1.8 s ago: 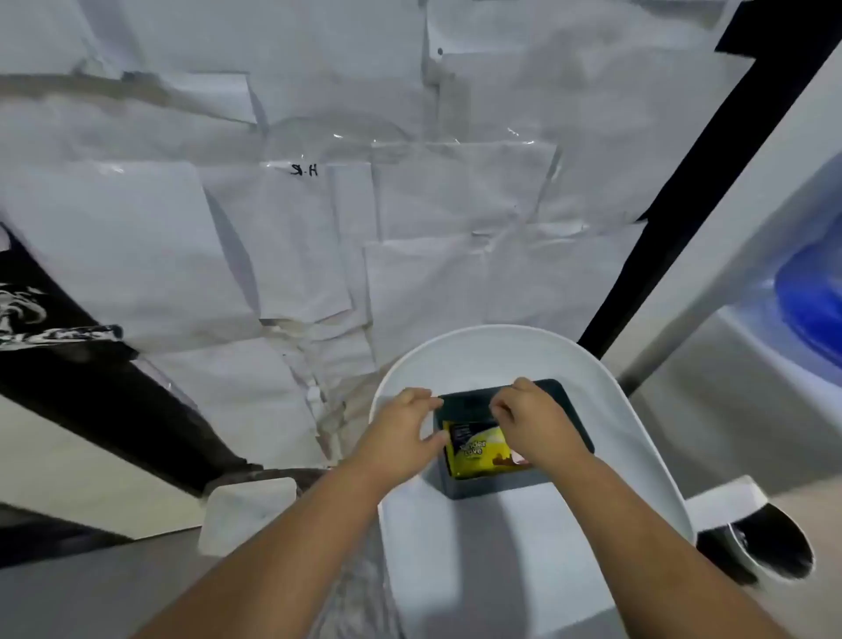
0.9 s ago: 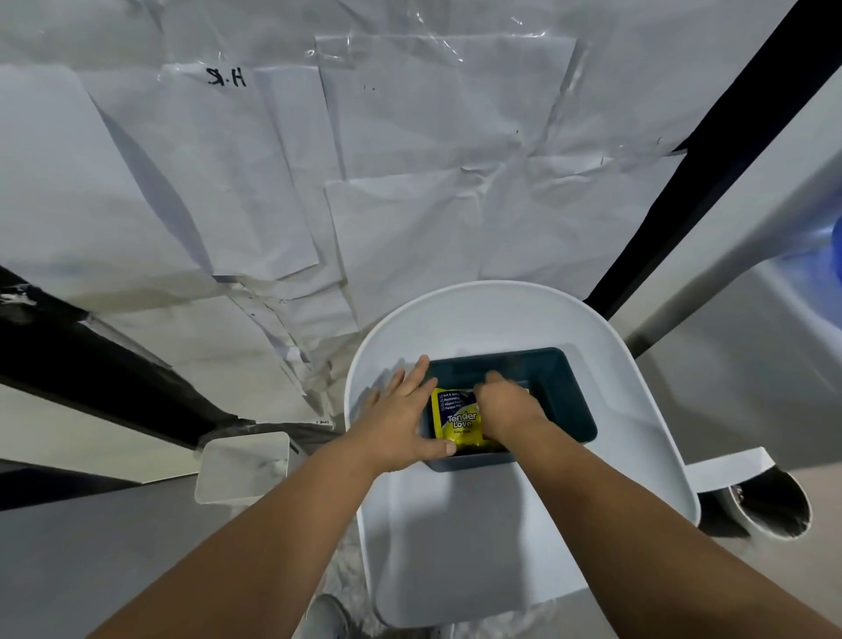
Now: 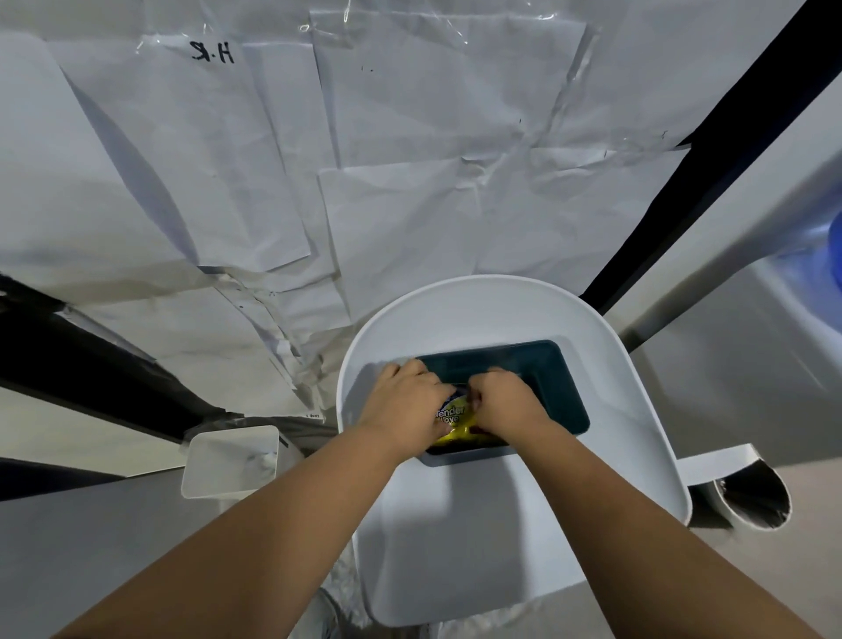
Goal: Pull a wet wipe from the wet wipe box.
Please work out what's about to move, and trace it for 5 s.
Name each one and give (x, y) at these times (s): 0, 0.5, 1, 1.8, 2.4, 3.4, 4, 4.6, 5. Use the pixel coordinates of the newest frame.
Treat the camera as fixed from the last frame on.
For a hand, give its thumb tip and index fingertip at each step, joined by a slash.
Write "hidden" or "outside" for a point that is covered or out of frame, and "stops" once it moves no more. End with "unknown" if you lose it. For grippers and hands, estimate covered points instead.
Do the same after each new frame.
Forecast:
white wet wipe: hidden (472, 402) (483, 382) (453, 373) (451, 361) (434, 380) (420, 347) (419, 382) (406, 378)
left hand: (454, 418)/(458, 386) (429, 428)/(428, 427) (425, 424)/(424, 427) (441, 361)/(437, 369) (414, 351)/(423, 352) (421, 336)/(433, 344) (377, 340)/(386, 340) (397, 354)/(398, 359) (365, 353)/(368, 351)
right hand: (480, 400)/(477, 402) (472, 404)/(473, 402) (500, 360)/(496, 369) (470, 347)/(456, 344) (470, 363)/(465, 365) (446, 386)/(431, 362) (479, 371)/(465, 370) (460, 355)/(450, 366) (457, 385)/(436, 363)

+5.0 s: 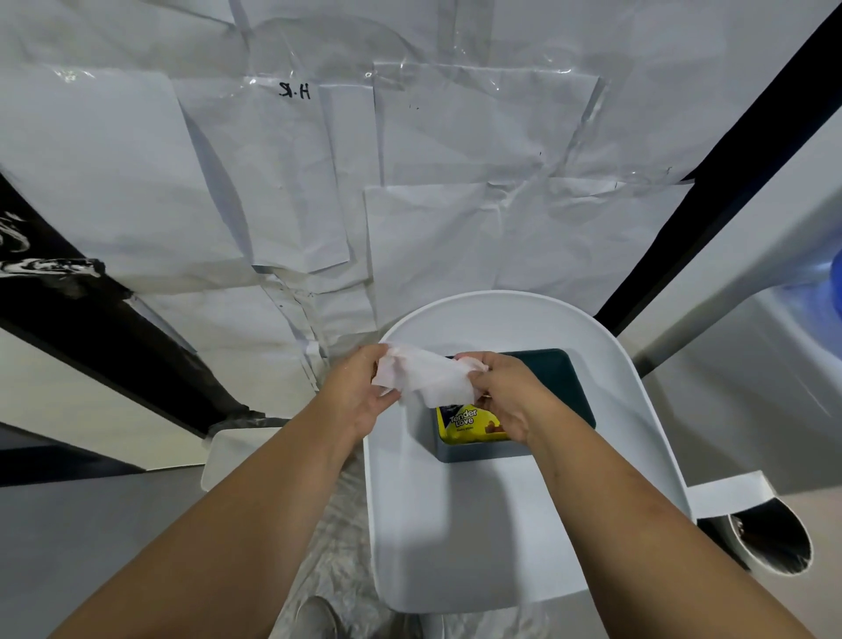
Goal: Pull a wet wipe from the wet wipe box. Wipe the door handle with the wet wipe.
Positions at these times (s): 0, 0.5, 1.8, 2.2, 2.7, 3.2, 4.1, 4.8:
white wet wipe: (428, 375) (350, 376) (17, 324) (46, 264) (80, 261) (77, 293) (65, 270) (50, 269)
left hand: (392, 350)/(393, 350) (292, 348)/(306, 339) outside/(9, 375) outside outside outside outside outside
right hand: (474, 385)/(455, 363) (379, 382)/(374, 384) (8, 288)/(6, 289) (30, 217)/(41, 220) (85, 274)/(84, 277) (98, 270)/(109, 281) (100, 288)/(78, 284) (97, 295)/(61, 290)

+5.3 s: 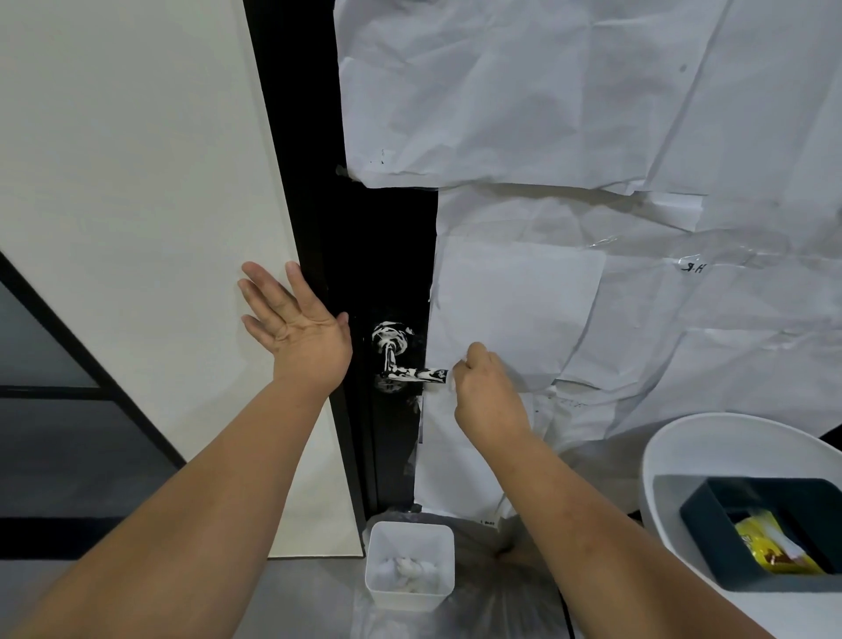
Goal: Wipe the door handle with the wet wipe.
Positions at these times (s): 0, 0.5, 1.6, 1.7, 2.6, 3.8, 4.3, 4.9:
white wet wipe: (451, 381) (433, 388) (435, 390) (424, 389) (418, 386) (396, 386) (398, 393) (397, 399)
right hand: (485, 394)/(462, 391) (470, 402)/(450, 399) (475, 396)/(453, 390) (464, 400)/(440, 390) (455, 394)/(430, 376) (435, 399)/(412, 387) (444, 410)/(423, 404) (432, 409)/(417, 406)

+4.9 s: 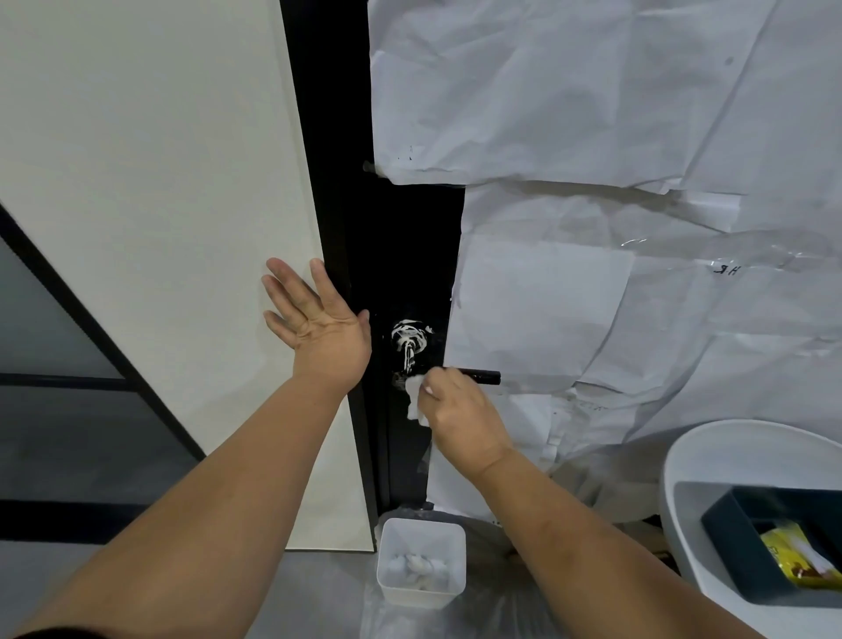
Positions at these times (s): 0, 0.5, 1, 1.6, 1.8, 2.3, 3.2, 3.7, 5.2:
white wet wipe: (416, 398) (472, 395) (448, 388) (427, 399) (474, 391) (493, 391) (409, 386) (400, 375) (408, 341)
left hand: (360, 307)/(302, 264) (359, 307)/(303, 264) (359, 306)/(301, 265) (359, 306)/(301, 266) (358, 307)/(300, 265) (359, 305)/(301, 265) (360, 308)/(301, 266) (359, 306)/(302, 265) (370, 314)/(373, 307)
right hand: (451, 409)/(436, 405) (471, 412)/(474, 389) (442, 403)/(445, 386) (432, 417)/(426, 394) (475, 405)/(481, 386) (492, 404)/(494, 377) (423, 389)/(416, 389) (448, 395)/(426, 386) (427, 336)/(419, 332)

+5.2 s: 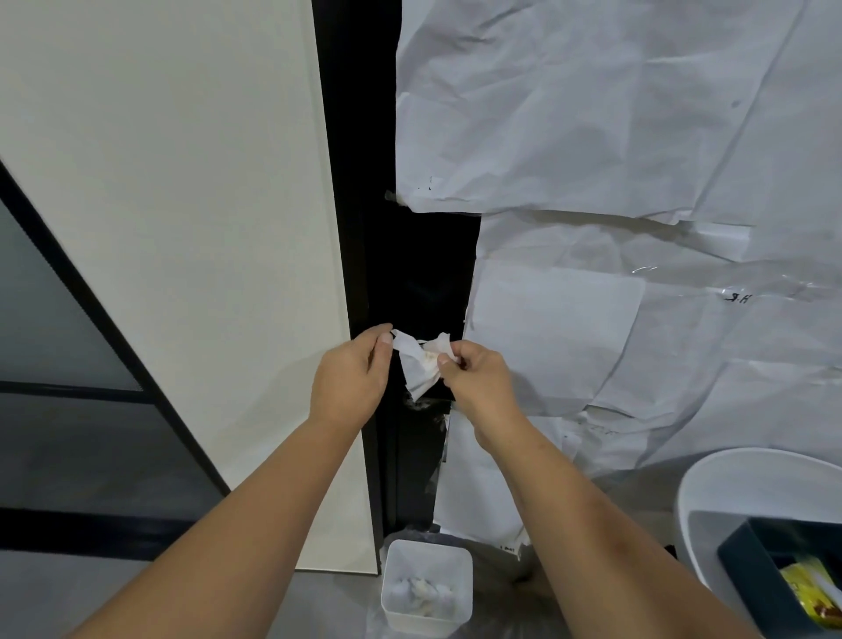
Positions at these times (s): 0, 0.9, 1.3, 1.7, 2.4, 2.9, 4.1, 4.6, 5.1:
white wet wipe: (422, 361) (441, 371) (425, 388) (412, 405) (428, 400) (432, 389) (422, 379) (425, 368) (420, 372)
left hand: (386, 334)/(389, 327) (403, 384)/(418, 343) (400, 370)/(410, 356) (417, 385)/(415, 375) (414, 376)/(414, 368) (420, 368)/(419, 378) (406, 371)/(416, 373) (437, 356)/(418, 368) (423, 359)/(415, 372)
right hand: (441, 357)/(433, 353) (447, 340)/(432, 342) (461, 342)/(467, 319) (438, 367)/(434, 372) (449, 350)/(443, 357) (453, 347)/(444, 349) (473, 389)/(459, 385) stops

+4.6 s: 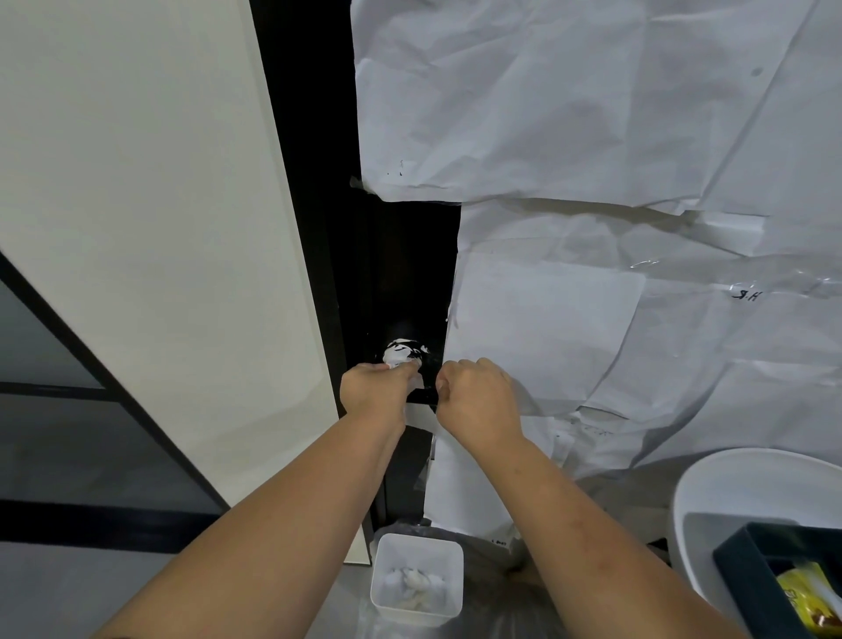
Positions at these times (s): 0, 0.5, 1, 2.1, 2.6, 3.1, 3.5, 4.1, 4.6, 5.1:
white wet wipe: (407, 369) (401, 373) (395, 387) (404, 384) (406, 378) (391, 382) (379, 393) (382, 381) (374, 378) (372, 386)
left hand: (419, 356)/(400, 368) (404, 358)/(396, 373) (396, 375)/(404, 373) (408, 368)/(406, 382) (408, 369)/(408, 368) (385, 373)/(385, 370) (378, 392)/(367, 377) (372, 371)/(368, 357) stops
right hand: (453, 389)/(442, 386) (453, 389)/(442, 387) (455, 391)/(443, 389) (457, 392)/(445, 389) (454, 389)/(445, 387) (456, 392)/(445, 391) (458, 392)/(445, 393) (460, 396)/(446, 398) (452, 389)/(435, 390) (392, 370)/(391, 364)

